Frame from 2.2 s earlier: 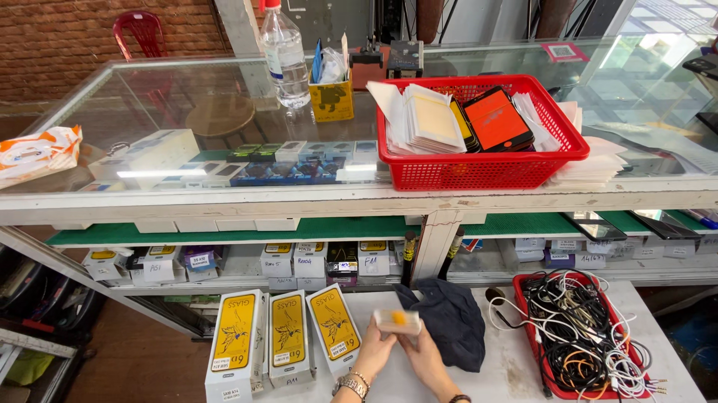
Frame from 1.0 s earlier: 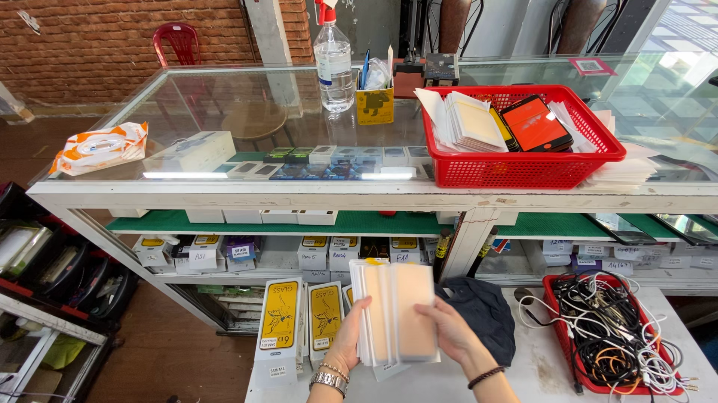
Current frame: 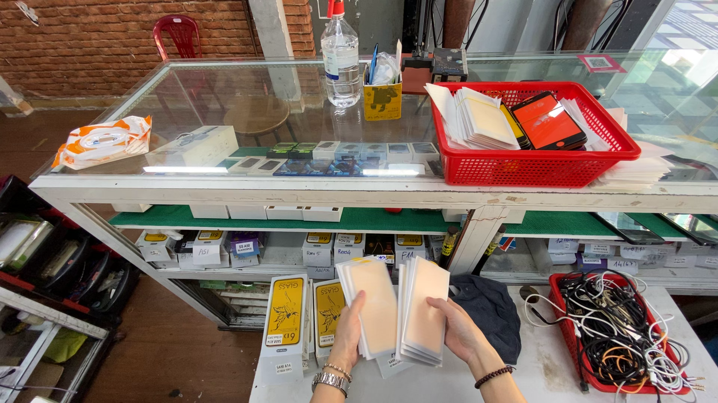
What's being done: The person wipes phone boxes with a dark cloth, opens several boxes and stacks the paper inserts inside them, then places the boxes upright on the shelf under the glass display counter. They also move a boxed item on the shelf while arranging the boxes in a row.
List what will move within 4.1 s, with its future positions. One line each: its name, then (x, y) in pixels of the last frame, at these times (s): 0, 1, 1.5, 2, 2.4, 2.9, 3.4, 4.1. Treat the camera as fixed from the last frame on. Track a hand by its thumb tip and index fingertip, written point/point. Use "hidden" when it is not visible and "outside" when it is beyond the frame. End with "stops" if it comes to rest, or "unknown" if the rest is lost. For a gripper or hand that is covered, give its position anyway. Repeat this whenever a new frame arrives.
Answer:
yellow and white screen protector box: (393, 363) (393, 363) (393, 363) (381, 300) (381, 293) (382, 293) (380, 293) (385, 298)
stack of beige paper inserts: (393, 308) (389, 314) (415, 309) (453, 343) (409, 341) (403, 352) (406, 353) (401, 328)
left hand: (367, 295)/(379, 297) (361, 309)/(376, 300) (364, 341)/(368, 301) (382, 312)/(381, 309) (382, 301)/(379, 308) (378, 308)/(377, 305) (377, 309)/(376, 310) (384, 310)/(382, 309)
right hand: (428, 299)/(421, 299) (393, 327)/(392, 300) (418, 306)/(423, 290) (462, 338)/(465, 316) (415, 339)/(438, 311) (403, 343)/(410, 307) (403, 334)/(404, 306) (406, 319)/(420, 311)

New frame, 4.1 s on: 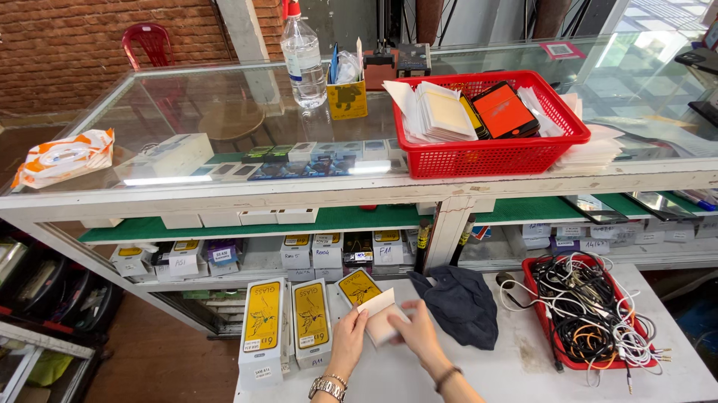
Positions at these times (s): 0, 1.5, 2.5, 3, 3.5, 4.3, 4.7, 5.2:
yellow and white screen protector box: (365, 296) (376, 311) (269, 274) (292, 277) (290, 272) (273, 257) stops
yellow and white screen protector box: (311, 320) (311, 320) (311, 320) (311, 320) (311, 320) (328, 319) (341, 324) (343, 305)
left hand: (366, 307)/(365, 306) (389, 328)/(353, 299) (260, 266)/(264, 266) (291, 261)/(279, 250) (297, 257)/(283, 243) (332, 321)/(318, 308) (339, 321)/(322, 338) (344, 304)/(343, 312)
right hand: (389, 315)/(403, 305) (379, 298)/(382, 309) (272, 257)/(288, 262) (331, 278)/(329, 278) (356, 283)/(358, 289) (341, 325)/(352, 314) (372, 331)/(373, 326) (395, 298)/(391, 294)

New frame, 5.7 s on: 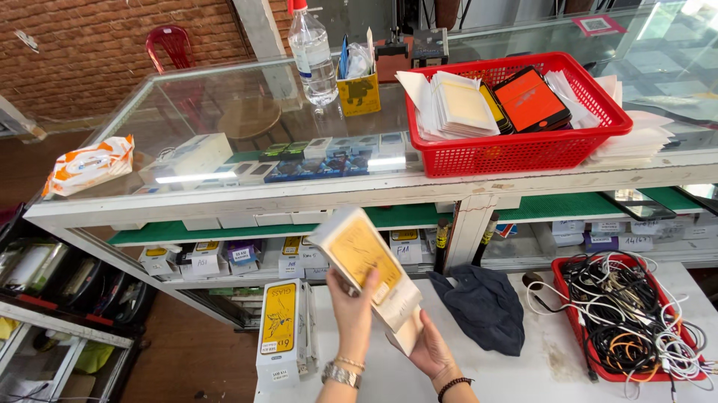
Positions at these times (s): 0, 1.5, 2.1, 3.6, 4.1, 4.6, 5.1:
yellow and white screen protector box: (366, 266) (347, 297) (388, 280) (414, 300) (408, 293) (375, 275) (354, 335)
dark cloth: (484, 307) (468, 301) (469, 289) (433, 255) (434, 254) (421, 303) (496, 313)
stack of beige paper inserts: (408, 330) (430, 349) stops
left hand: (375, 275)/(350, 264) (349, 288)/(353, 290) (391, 280)/(373, 284) (411, 338)/(396, 268) (404, 320)/(390, 275) (370, 270)/(359, 260) (353, 319)/(318, 323)
right hand: (420, 301)/(396, 294) (470, 289)/(472, 276) (464, 266)/(465, 262) (424, 258)/(438, 245) (427, 252)/(426, 247) (404, 291)/(410, 277) (484, 311)/(500, 281)

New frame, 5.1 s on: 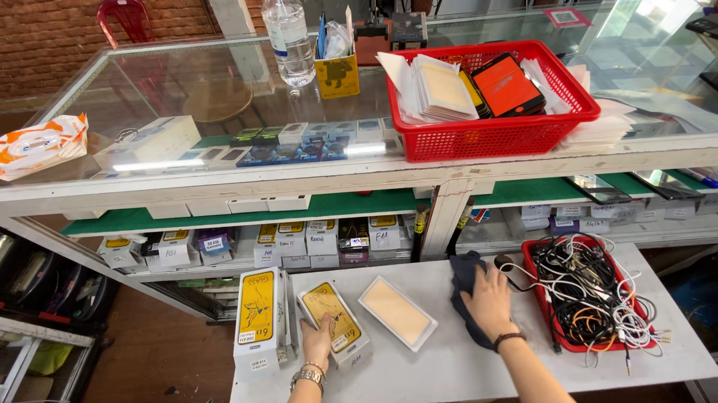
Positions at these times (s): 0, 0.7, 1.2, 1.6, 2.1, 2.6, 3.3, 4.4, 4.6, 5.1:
stack of beige paper inserts: (397, 312) (395, 302) (405, 285) (392, 286) (381, 289) (372, 287) (366, 293) (396, 279) (409, 285) (406, 286)
left hand: (332, 306)/(296, 311) (387, 303)/(390, 306) (393, 300)/(384, 283) (370, 281)/(389, 280) (358, 286)/(371, 284) (361, 285)/(367, 283) (356, 277)/(359, 276) (392, 288)/(388, 270) (393, 298)/(397, 275) (408, 300)/(398, 277)
right hand: (458, 293)/(474, 264) (401, 310)/(406, 299) (403, 305)/(407, 283) (383, 290)/(396, 255) (408, 265)/(407, 257) (411, 276)/(406, 269) (408, 279)/(404, 276) (401, 292)/(403, 275) (414, 307)/(416, 278) (407, 300)/(416, 272)

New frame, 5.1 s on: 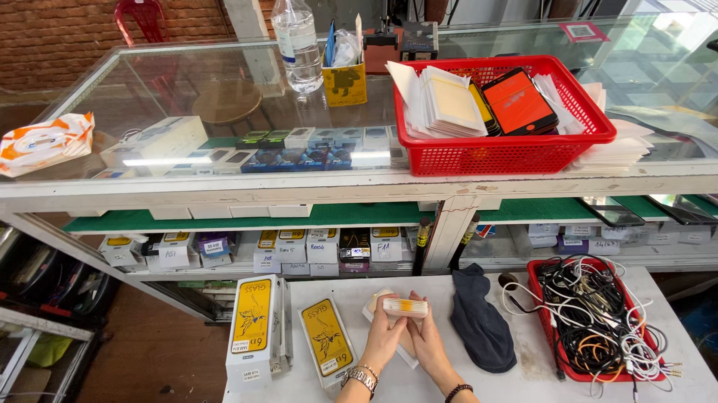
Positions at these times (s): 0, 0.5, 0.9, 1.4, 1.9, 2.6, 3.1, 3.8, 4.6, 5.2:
yellow and white screen protector box: (328, 341) (330, 344) (323, 299) (337, 291) (330, 308) stops
stack of beige paper inserts: (404, 309) (404, 312) (397, 308) (366, 322) hidden hidden hidden hidden hidden hidden
stack of beige paper inserts: (402, 346) (402, 346) (402, 346) (402, 346) (396, 327) (401, 318) (412, 306) (389, 303) (374, 314) (378, 317)
left hand: (408, 314)/(398, 290) (315, 369)/(351, 336) (332, 293)/(332, 295) (344, 301)/(344, 291) (357, 338)/(353, 321) (398, 314)/(391, 311) (404, 320)/(394, 289) (362, 293)/(381, 290) (363, 291)/(362, 283) (366, 287)/(374, 283)
right hand: (406, 313)/(417, 286) (410, 305)/(415, 288) (405, 309)/(407, 287) (364, 309)/(387, 286) (402, 299)/(406, 283) (399, 320)/(411, 306) (410, 323)/(411, 291) (415, 282)/(415, 272) (411, 291)/(403, 287) (419, 296)/(406, 293)

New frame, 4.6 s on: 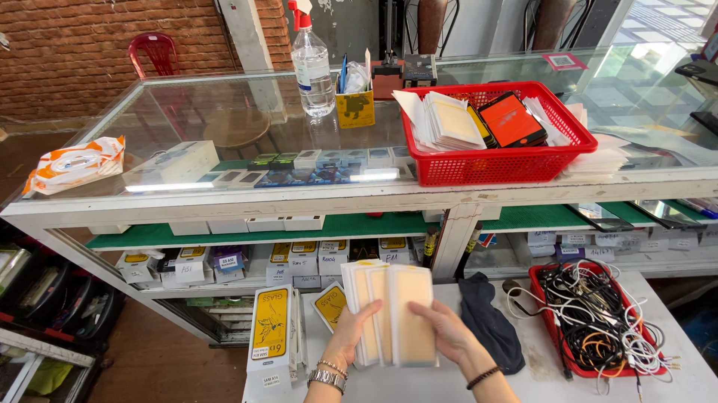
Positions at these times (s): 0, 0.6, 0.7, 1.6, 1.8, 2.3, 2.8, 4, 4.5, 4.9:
yellow and white screen protector box: (334, 310) (334, 310) (334, 310) (334, 310) (334, 310) (334, 310) (343, 316) (345, 324) stops
stack of beige paper inserts: (390, 313) (395, 314) (400, 311) (420, 307) (422, 314) (428, 323) (407, 326) (423, 336) (425, 324) (421, 317)
left hand: (373, 300)/(371, 295) (376, 296)/(383, 294) (370, 292)/(384, 292) (408, 299)/(408, 291) (409, 315)/(414, 302) (434, 333)/(419, 310) (377, 331)/(369, 310) (417, 340)/(411, 309) (425, 334)/(418, 316) (422, 328)/(413, 305)
right hand: (419, 300)/(411, 298) (427, 304)/(414, 303) (431, 303)/(418, 301) (419, 314)/(436, 287) (421, 327)/(430, 298) (465, 313)/(451, 296) (420, 330)/(414, 319) (428, 335)/(440, 302) (435, 325)/(438, 296) (429, 325)/(430, 319)

